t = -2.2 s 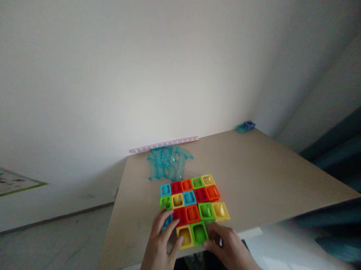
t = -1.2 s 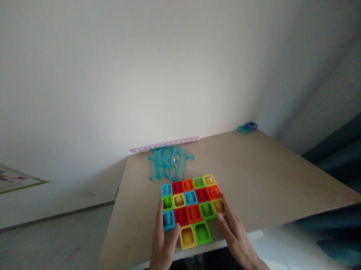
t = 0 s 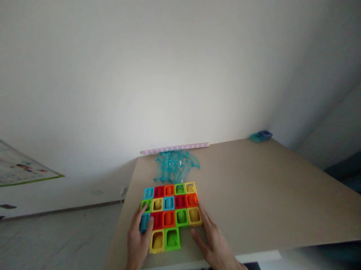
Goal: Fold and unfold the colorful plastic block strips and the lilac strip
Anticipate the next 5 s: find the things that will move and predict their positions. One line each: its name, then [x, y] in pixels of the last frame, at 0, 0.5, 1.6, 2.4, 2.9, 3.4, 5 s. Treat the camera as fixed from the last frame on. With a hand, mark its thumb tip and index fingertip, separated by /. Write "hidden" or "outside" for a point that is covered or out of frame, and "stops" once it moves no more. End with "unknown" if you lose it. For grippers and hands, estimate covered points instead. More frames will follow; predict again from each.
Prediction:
multicolored plastic block assembly: [169, 212] [170, 210] [171, 205] stops
lilac snake puzzle strip: [175, 148] [175, 148] [175, 148] [175, 148] [177, 146] [188, 144] [228, 212]
light blue plastic cube: [145, 222] [142, 220] [144, 216] [147, 214] stops
left hand: [150, 217]/[147, 206] [175, 239]/[169, 214] [177, 230]/[170, 209] [169, 231]/[159, 212] [167, 226]/[160, 211] [160, 226]/[159, 212] unknown
right hand: [195, 229]/[197, 202] [223, 212]/[223, 195] [222, 212]/[223, 194] [207, 159]/[205, 151] [200, 154]/[198, 142] [211, 139]/[213, 138] [229, 207]/[218, 196]

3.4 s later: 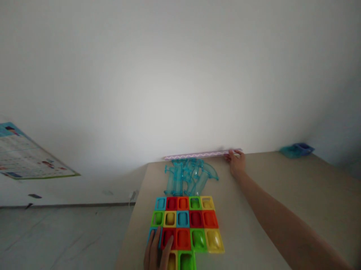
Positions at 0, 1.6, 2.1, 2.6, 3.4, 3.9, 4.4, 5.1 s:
lilac snake puzzle strip: [203, 154] outside [184, 262] [129, 265] outside [146, 267] [193, 171] [193, 158]
right hand: [230, 150]/[232, 148] [267, 258]/[247, 233] outside outside outside outside [241, 184]/[236, 179] [222, 156]/[224, 150]

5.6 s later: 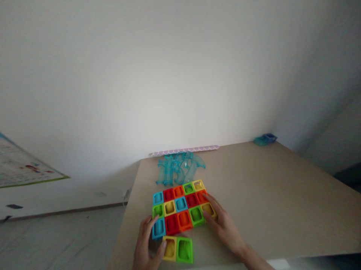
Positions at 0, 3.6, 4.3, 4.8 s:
multicolored plastic block assembly: [182, 214] [191, 217] stops
light blue plastic cube: [158, 198] [168, 198] stops
light blue plastic cube: [159, 229] [166, 225] stops
light blue plastic cube: [181, 204] [191, 209] stops
left hand: [162, 237]/[157, 218] [172, 230]/[166, 214] [165, 221]/[161, 210] [167, 196]/[165, 198]

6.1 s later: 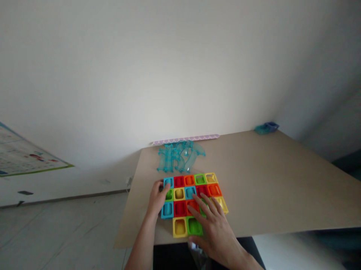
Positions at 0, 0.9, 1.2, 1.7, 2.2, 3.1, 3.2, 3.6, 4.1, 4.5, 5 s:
left hand: [168, 184]/[167, 185] [171, 185]/[170, 179] [172, 185]/[170, 179] [172, 185]/[171, 179] [171, 184]/[171, 179] [172, 184]/[170, 180] [172, 184]/[170, 180] [172, 184]/[170, 180] [171, 185]/[168, 179] stops
right hand: [193, 237]/[188, 208] [193, 240]/[188, 208] [192, 240]/[188, 208] [182, 220]/[181, 196] [175, 210]/[174, 188] [175, 210]/[174, 188] [175, 210]/[174, 189] [176, 209]/[174, 189] [176, 209]/[174, 189] [189, 198]/[185, 185] [212, 191]/[205, 178]

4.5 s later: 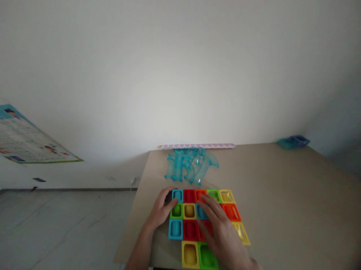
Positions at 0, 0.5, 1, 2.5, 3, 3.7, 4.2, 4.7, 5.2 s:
light blue plastic cube: [178, 196] [177, 195] [177, 195] hidden [165, 266] [155, 257] [160, 249] [163, 255] [151, 266]
light blue plastic cube: [175, 229] [176, 228] [176, 229] [176, 230] [176, 229] [164, 231] [164, 225] [164, 230] [152, 235]
right hand: [201, 218]/[197, 201] [229, 214]/[221, 196] [198, 227]/[191, 203] [199, 219]/[193, 203] [185, 235]/[176, 213] [186, 230]/[176, 211] [182, 233]/[171, 216] [178, 237]/[169, 219] [191, 241]/[181, 228]

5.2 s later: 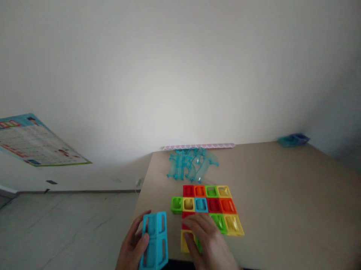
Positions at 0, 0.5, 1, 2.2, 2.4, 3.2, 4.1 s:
multicolored plastic block assembly: [202, 214] [202, 214] [203, 215] [214, 224] [211, 224] stops
light blue plastic cube: [154, 253] [190, 192] [200, 191] [198, 189] [198, 189] [195, 187] [207, 235]
light blue plastic cube: [155, 225] [187, 177] [199, 178] [195, 176] [195, 176] [194, 174] [213, 214]
light blue plastic cube: [201, 205] [201, 205] [201, 205] [214, 213] [212, 213] [217, 202] [224, 195]
left hand: [150, 231]/[148, 214] [182, 180]/[182, 177] [197, 178]/[194, 173] [194, 176]/[190, 172] [194, 177]/[190, 173] [190, 175]/[189, 170] [205, 213]/[205, 198]
right hand: [190, 231]/[181, 219] [208, 202]/[205, 192] [210, 202]/[208, 195] [216, 213]/[214, 213] [211, 214]/[212, 212] [217, 200]/[220, 209] [229, 207]/[225, 183]

